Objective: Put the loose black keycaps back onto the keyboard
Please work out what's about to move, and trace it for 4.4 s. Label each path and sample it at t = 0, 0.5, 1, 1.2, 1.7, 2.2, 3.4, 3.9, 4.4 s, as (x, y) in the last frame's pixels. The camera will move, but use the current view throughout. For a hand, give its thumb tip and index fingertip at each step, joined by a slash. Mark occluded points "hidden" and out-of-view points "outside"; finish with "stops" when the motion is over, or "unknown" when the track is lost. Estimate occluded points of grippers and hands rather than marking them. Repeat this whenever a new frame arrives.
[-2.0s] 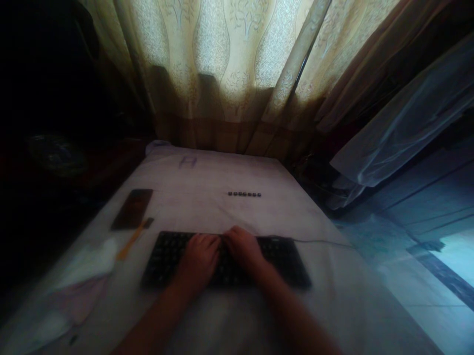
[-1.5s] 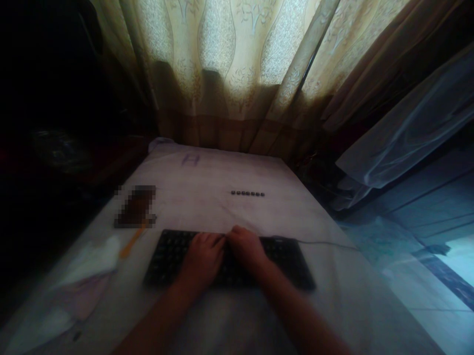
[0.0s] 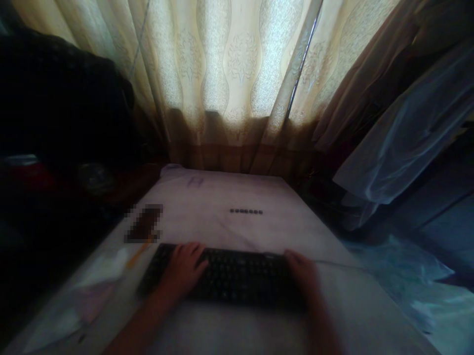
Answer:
black keycap: (232, 211) (232, 211) (232, 211) (232, 211) (232, 211) (232, 211) (231, 216) (225, 251) (224, 252)
left hand: (203, 261)/(206, 247) (203, 261)/(206, 248) (208, 253)/(208, 250) (212, 250)/(211, 251) (209, 249)/(207, 252) (203, 244)/(203, 252) (205, 244)/(203, 252) (210, 250)/(215, 251) (214, 259)/(221, 254)
right hand: (287, 253)/(284, 252) (287, 253)/(284, 253) (288, 252)/(285, 252) (288, 252)/(285, 252) (285, 249)/(282, 250) (284, 243)/(281, 243) (233, 218)/(230, 217) (227, 252)/(223, 254) (225, 253)/(223, 256)

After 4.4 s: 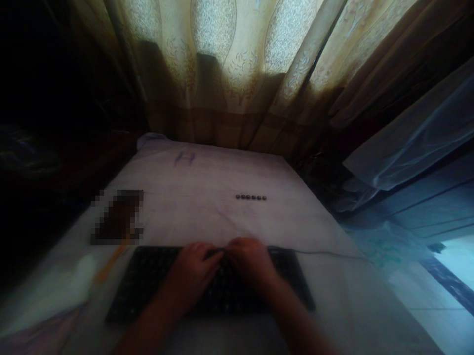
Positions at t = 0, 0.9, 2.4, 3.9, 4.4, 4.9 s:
black keycap: (238, 197) (238, 197) (238, 197) (235, 236) (230, 252) (231, 253)
right hand: (228, 253)/(225, 255) (227, 257)/(222, 253) (254, 238)/(254, 245) (236, 240)/(230, 236) (234, 254)/(227, 253) (234, 255)/(227, 254)

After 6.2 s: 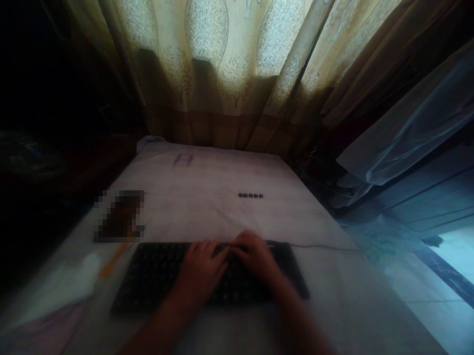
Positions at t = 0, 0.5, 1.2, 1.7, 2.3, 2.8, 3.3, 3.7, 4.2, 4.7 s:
black keycap: (241, 195) (241, 195) (241, 195) (241, 195) (241, 195) (241, 195) (241, 195) (241, 195) (240, 192) (239, 216)
right hand: (233, 249)/(228, 249) (235, 248)/(231, 248) (234, 248)/(230, 249) (234, 247)/(230, 249) (233, 247)/(230, 250) (234, 246)/(230, 250) (254, 218)/(250, 219) (250, 199)/(246, 197) (240, 196)/(238, 194) (240, 220)/(234, 217)

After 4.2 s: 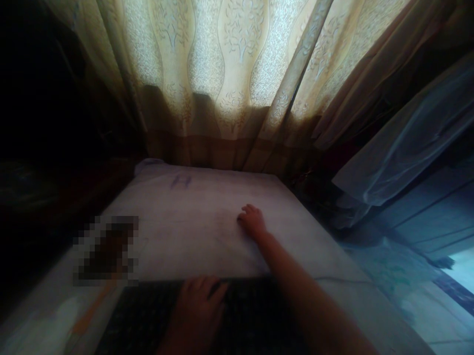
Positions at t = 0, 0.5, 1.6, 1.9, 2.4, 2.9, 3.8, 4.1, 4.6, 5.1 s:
black keycap: (239, 217) (239, 246) (238, 282) (237, 283) hidden hidden hidden hidden hidden hidden
black keycap: (245, 220) (245, 220) (245, 220) (245, 220) (245, 220) (245, 220) (245, 220) (245, 220) (246, 223) (249, 259)
left hand: (213, 301)/(227, 286) (216, 302)/(228, 287) (229, 307)/(236, 288) (230, 306)/(236, 288) (231, 305)/(236, 289) (219, 296)/(224, 281) (201, 282)/(204, 278) stops
right hand: (240, 220)/(237, 218) (240, 250)/(234, 246) (238, 284)/(232, 283) (240, 284)/(232, 281) (246, 294)/(234, 290) (257, 277)/(247, 276) (251, 223)/(246, 217) (246, 220)/(243, 220) (245, 223)/(243, 225) (248, 264)/(245, 259)

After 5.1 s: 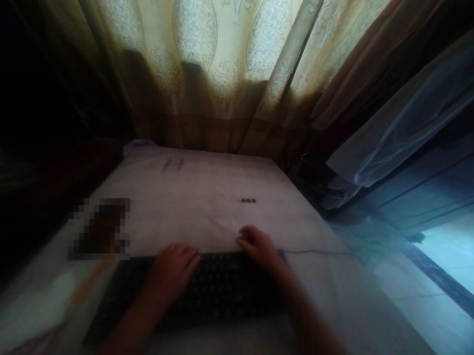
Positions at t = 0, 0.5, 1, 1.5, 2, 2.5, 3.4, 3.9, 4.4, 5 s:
black keycap: (240, 236) (238, 255) (238, 254) (235, 256) (235, 254) (235, 255) (236, 255) (235, 256) hidden hidden
left hand: (195, 257)/(198, 253) (196, 257)/(198, 254) (196, 257)/(198, 254) (196, 257)/(197, 253) (231, 277)/(236, 261) stops
right hand: (239, 241)/(236, 236) (241, 255)/(236, 258) (241, 256)/(235, 257) (238, 255)/(234, 258) (239, 255)/(234, 257) (238, 258)/(234, 258) (242, 255)/(238, 254) (238, 258)/(234, 258) (237, 259)/(232, 260) (252, 242)/(246, 242)

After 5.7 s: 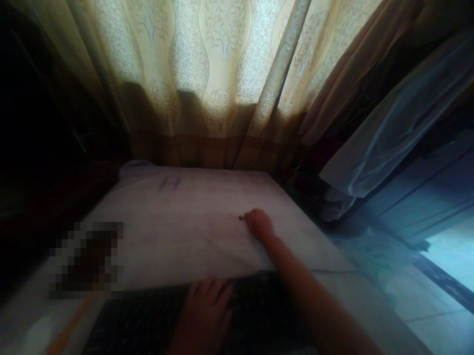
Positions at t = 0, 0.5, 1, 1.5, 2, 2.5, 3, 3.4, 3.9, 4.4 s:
black keycap: (241, 217) (240, 218) (244, 258) (243, 280) (243, 281) (243, 281) hidden hidden hidden hidden
left hand: (220, 306)/(233, 289) (224, 306)/(234, 289) (227, 306)/(234, 288) (228, 306)/(236, 287) (236, 309)/(242, 287) (236, 306)/(241, 286) (237, 305)/(240, 288) (237, 306)/(241, 287) (234, 307)/(240, 287) (229, 303)/(233, 281)
right hand: (248, 219)/(244, 217) (240, 218)/(239, 219) (246, 262)/(240, 258) (247, 284)/(239, 281) (245, 284)/(237, 281) (245, 282)/(238, 281) (245, 284)/(238, 283) (249, 273)/(244, 276) (251, 270)/(246, 273) (250, 261)/(246, 264)

